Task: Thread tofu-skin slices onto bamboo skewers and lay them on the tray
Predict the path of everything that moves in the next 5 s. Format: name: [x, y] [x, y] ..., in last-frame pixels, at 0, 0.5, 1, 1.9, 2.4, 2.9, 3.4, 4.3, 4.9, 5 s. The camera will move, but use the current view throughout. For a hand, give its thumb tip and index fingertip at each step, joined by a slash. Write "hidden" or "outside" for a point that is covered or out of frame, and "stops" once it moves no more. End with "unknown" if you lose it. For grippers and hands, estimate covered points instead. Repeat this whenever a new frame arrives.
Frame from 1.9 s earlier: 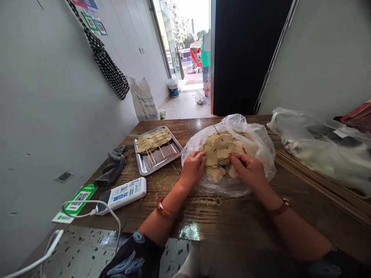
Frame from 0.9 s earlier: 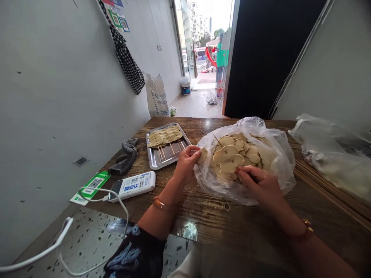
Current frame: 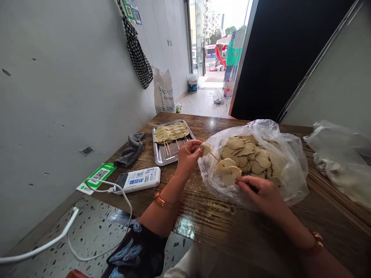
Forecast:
small tofu-skin slice: [206, 149] [209, 148] [208, 151] [209, 151] [211, 151] [213, 153] [212, 153] [218, 154] [215, 153] [213, 152]
left hand: [205, 147]/[202, 145] [208, 148]/[206, 147] [210, 150]/[207, 150] [208, 149]/[205, 149] [212, 151]/[208, 150] [211, 152]/[206, 149] [211, 154]/[206, 150] [217, 154]/[215, 155] stops

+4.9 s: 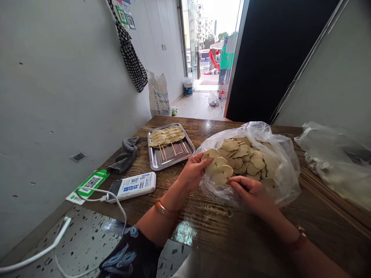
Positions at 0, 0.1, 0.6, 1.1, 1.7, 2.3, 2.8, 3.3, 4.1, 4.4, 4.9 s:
bamboo skewer with tofu-skin slices: [220, 170] [219, 169] [219, 168] [221, 169] [223, 166] [244, 150] [243, 152] [240, 154] [231, 163] [221, 171] [220, 173]
small tofu-skin slice: [211, 157] [209, 155] [212, 157] [214, 158] [213, 159] [240, 140] [238, 142] [235, 143] [224, 152] [212, 163] [211, 166]
oval tofu-skin slice: hidden hidden hidden hidden hidden hidden hidden [224, 167] [208, 156] [199, 149] [198, 148]
left hand: [214, 159]/[215, 158] [213, 158]/[213, 157] [214, 159]/[216, 161] [217, 159]/[220, 160] [222, 167]/[224, 166] [219, 167]/[222, 165] [227, 182]/[237, 178] [226, 175]/[229, 178] [207, 153]/[203, 150] [197, 150]/[191, 149] [196, 150]/[192, 149]
right hand: [231, 182]/[227, 186] [232, 183]/[227, 184] [232, 183]/[227, 184] [232, 180]/[228, 184] [233, 179]/[230, 184] [255, 166]/[248, 167] [252, 167]/[245, 168] [251, 168]/[244, 170] [243, 176]/[238, 179] [236, 184]/[232, 189] [234, 185]/[231, 190]

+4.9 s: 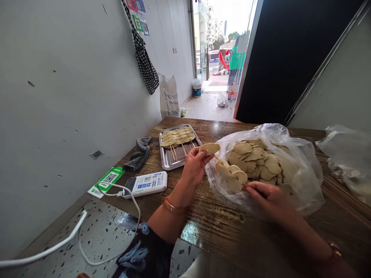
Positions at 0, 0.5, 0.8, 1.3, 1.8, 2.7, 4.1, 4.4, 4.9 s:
bamboo skewer with tofu-skin slices: [231, 175] [232, 174] [232, 173] [231, 174] [231, 175] [231, 171] [222, 171] [220, 167] [223, 163]
oval tofu-skin slice: [210, 148] [213, 149] [214, 151] [212, 152] [215, 153] [219, 153] [209, 156] [208, 155] [217, 148]
left hand: [208, 151]/[203, 150] [212, 153]/[206, 152] [214, 154]/[207, 152] [210, 151]/[206, 151] [213, 152]/[207, 152] [214, 151]/[215, 151] [208, 153]/[215, 153] [207, 154]/[213, 154] [212, 152]/[225, 154]
right hand: [247, 188]/[243, 193] [247, 187]/[243, 191] [247, 187]/[243, 192] [247, 189]/[242, 190] [245, 189]/[241, 189] [246, 184]/[243, 191] [230, 197]/[229, 192] [225, 189]/[225, 186] [229, 181]/[227, 180]

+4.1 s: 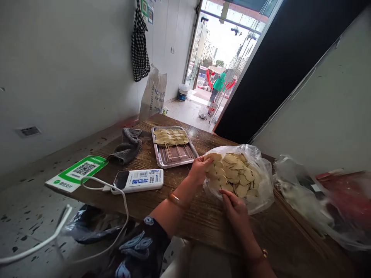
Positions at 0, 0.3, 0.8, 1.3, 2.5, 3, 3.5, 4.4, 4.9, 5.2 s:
bamboo skewer with tofu-skin slices: [217, 175] [217, 171] [224, 168] [210, 156] [178, 139] [167, 141] [171, 140] stops
oval tofu-skin slice: [213, 160] [213, 159] [221, 155] [208, 147] [163, 135] [159, 137] hidden hidden hidden hidden
left hand: [216, 158]/[217, 158] [216, 158]/[216, 159] [219, 157]/[224, 161] [218, 157]/[216, 157] [219, 174]/[214, 172] unknown
right hand: [224, 196]/[220, 192] [221, 189]/[217, 187] [229, 182]/[224, 181] [218, 173]/[213, 174] [189, 143]/[189, 147] [175, 149]/[177, 153] [212, 153]/[210, 152] unknown

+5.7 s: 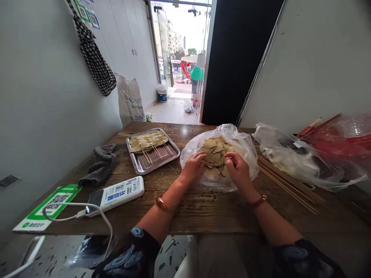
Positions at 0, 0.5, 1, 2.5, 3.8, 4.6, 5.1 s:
thin bamboo skewer: [223, 154] [219, 154] [218, 158] [206, 165] stops
left hand: [204, 163]/[209, 156] [204, 161]/[207, 155] [209, 155]/[204, 155] [199, 160]/[204, 157] stops
right hand: [227, 160]/[224, 158] [224, 160]/[219, 160] [224, 162]/[218, 161] [215, 173]/[206, 166] [212, 174]/[207, 169] [211, 170]/[205, 165] [211, 171]/[205, 166]

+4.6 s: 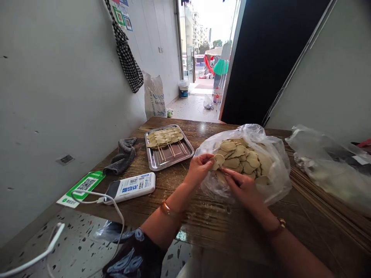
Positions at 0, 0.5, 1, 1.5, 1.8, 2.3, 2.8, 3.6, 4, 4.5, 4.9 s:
thin bamboo skewer: [220, 169] [220, 169] [220, 173] [226, 175] [223, 174] [218, 168] [220, 161] [252, 144] [249, 144] stops
round tofu-skin slice: [217, 161] [218, 161] [220, 165] [221, 169] [219, 168] [213, 157] [224, 160] [252, 148] [249, 148] [246, 150] [247, 150]
left hand: [217, 161]/[217, 159] [215, 161]/[215, 160] [215, 165]/[218, 165] [221, 164]/[220, 159] [221, 167]/[222, 169] [215, 156]/[216, 157] [223, 161]/[223, 158] [231, 149]/[232, 146] unknown
right hand: [226, 177]/[219, 169] [226, 178]/[219, 170] [226, 180]/[222, 175] [228, 178]/[227, 181] [225, 179]/[225, 180] [226, 176]/[220, 176] [229, 172]/[223, 173] [255, 161]/[248, 157] [253, 162]/[247, 159] stops

